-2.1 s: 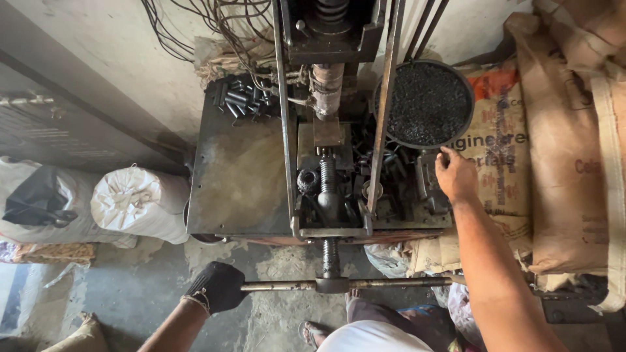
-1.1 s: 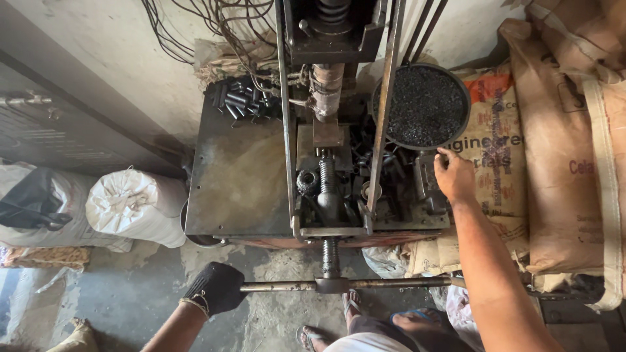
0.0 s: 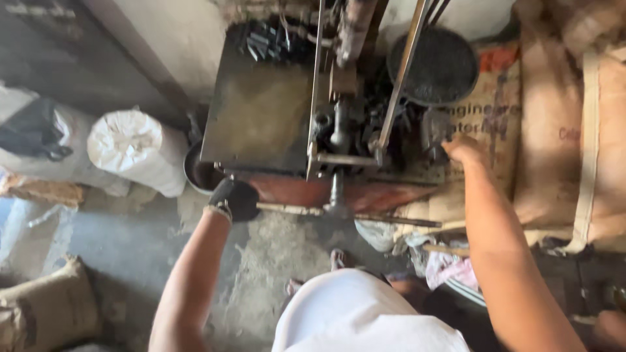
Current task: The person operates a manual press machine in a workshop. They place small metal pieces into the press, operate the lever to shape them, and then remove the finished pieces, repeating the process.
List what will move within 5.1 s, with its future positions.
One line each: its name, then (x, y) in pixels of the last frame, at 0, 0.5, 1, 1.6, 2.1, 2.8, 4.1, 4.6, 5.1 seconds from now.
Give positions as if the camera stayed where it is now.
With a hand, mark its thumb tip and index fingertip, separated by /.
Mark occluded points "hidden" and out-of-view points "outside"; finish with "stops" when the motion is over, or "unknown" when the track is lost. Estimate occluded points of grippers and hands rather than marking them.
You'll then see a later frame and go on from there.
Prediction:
metal crossbar screw handle: (335, 212) (345, 206) (347, 208) (357, 211) (339, 190) (367, 209) (349, 203) stops
steel mold block: (343, 80) (343, 80) (343, 80) (343, 80) (343, 80) (343, 80) (342, 69) (269, 81) (264, 91)
mold half with guide pins: hidden hidden hidden hidden hidden hidden hidden (262, 69) (253, 81)
left hand: (253, 206)/(248, 203) (258, 200)/(253, 199) (255, 205)/(245, 204) (253, 202)/(250, 203) (276, 180)/(278, 170) (253, 135)/(258, 134) (340, 82)/(333, 35) (276, 90)/(264, 53) (256, 83)/(242, 62)
right hand: (443, 139)/(451, 136) (459, 142)/(456, 137) (468, 145)/(468, 146) (458, 187)/(448, 193) (341, 153)/(337, 143) (278, 200)/(292, 196) (365, 87)/(363, 87) (315, 97)/(319, 92) (255, 107)/(280, 87)

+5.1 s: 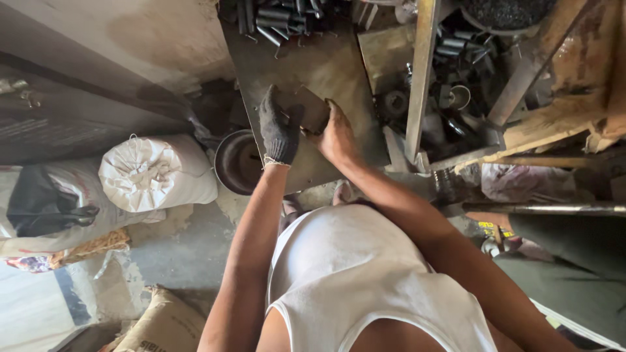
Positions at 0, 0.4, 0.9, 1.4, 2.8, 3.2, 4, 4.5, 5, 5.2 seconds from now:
steel mold block: (307, 108) (311, 107) (313, 107) (313, 107) (299, 136) (336, 133) (361, 135) (353, 141) (346, 142) (343, 143)
mold half with guide pins: (287, 99) (292, 94) (297, 95) (297, 95) (282, 136) hidden hidden hidden hidden hidden
small steel mold end plate: (319, 119) (325, 122) (356, 148) (457, 136) hidden hidden hidden hidden hidden hidden
left hand: (299, 107)/(270, 86) (303, 106)/(281, 86) (303, 121)/(285, 107) (368, 115)/(368, 97) (300, 155)/(280, 114) (323, 150)/(326, 115) (345, 149)/(354, 118) (345, 144)/(354, 109) (351, 145)/(361, 119) (337, 136)/(338, 117)
right hand: (305, 133)/(328, 97) (314, 135)/(332, 105) (340, 164)/(367, 128) (440, 127)/(449, 113) (308, 146)/(298, 110) (317, 151)/(332, 115) (334, 151)/(351, 118) (331, 148)/(342, 126) (329, 158)/(340, 136) (320, 157)/(336, 127)

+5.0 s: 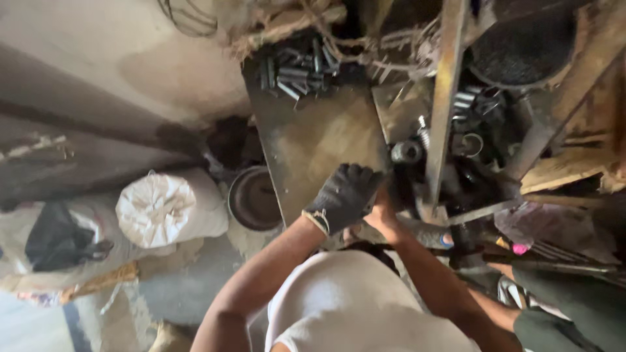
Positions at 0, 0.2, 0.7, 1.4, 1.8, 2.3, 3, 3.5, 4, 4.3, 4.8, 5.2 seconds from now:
steel mold block: (364, 189) (361, 190) (308, 166) (323, 177) (351, 192) (344, 173) (354, 166) hidden hidden hidden hidden hidden
mold half with guide pins: hidden hidden (281, 151) (296, 156) (288, 145) (282, 135) stops
black molded cylindrical piece: hidden hidden hidden hidden hidden hidden (354, 185) (355, 187) (364, 188) (365, 190) stops
left hand: (371, 198)/(379, 174) (356, 189)/(357, 170) (286, 175)/(280, 135) (290, 124)/(281, 130) (281, 111)/(270, 117) (337, 160)/(337, 157) (372, 158)/(360, 155) (384, 160)/(364, 161) stops
right hand: (346, 201)/(356, 180) (338, 202)/(353, 173) (302, 184)/(314, 150) (319, 196)/(333, 165) (361, 202)/(343, 176) (359, 176)/(362, 174) (360, 184)/(358, 183) (360, 182)/(355, 182) (363, 187)/(363, 187) (362, 189)/(362, 192) (362, 192)/(365, 193) (365, 196)/(364, 199)

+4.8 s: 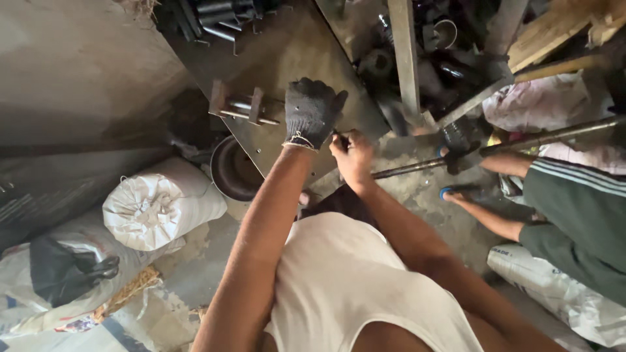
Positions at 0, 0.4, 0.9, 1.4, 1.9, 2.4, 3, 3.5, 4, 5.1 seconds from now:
steel mold block: hidden hidden hidden hidden (334, 102) (307, 120) stops
black molded cylindrical piece: (339, 139) (338, 136) (334, 137) (334, 135) (367, 171) (346, 181) (340, 178) (308, 173) (255, 20) outside
left hand: (347, 93)/(325, 101) (346, 95)/(326, 102) (347, 97)/(327, 102) (346, 97)/(327, 101) (348, 95)/(333, 94) (360, 196)/(353, 165) (345, 185)/(338, 168) (305, 173)/(303, 159) (280, 164)/(274, 153) (278, 171)/(273, 160)
right hand: (334, 135)/(338, 135) (338, 139)/(338, 143) (339, 144)/(346, 134) (332, 135)/(335, 131) (374, 182)/(377, 175) (373, 173)/(366, 153) (352, 165)/(345, 151) (327, 174)/(321, 161) (272, 28)/(270, 31) (303, 143)/(286, 97)

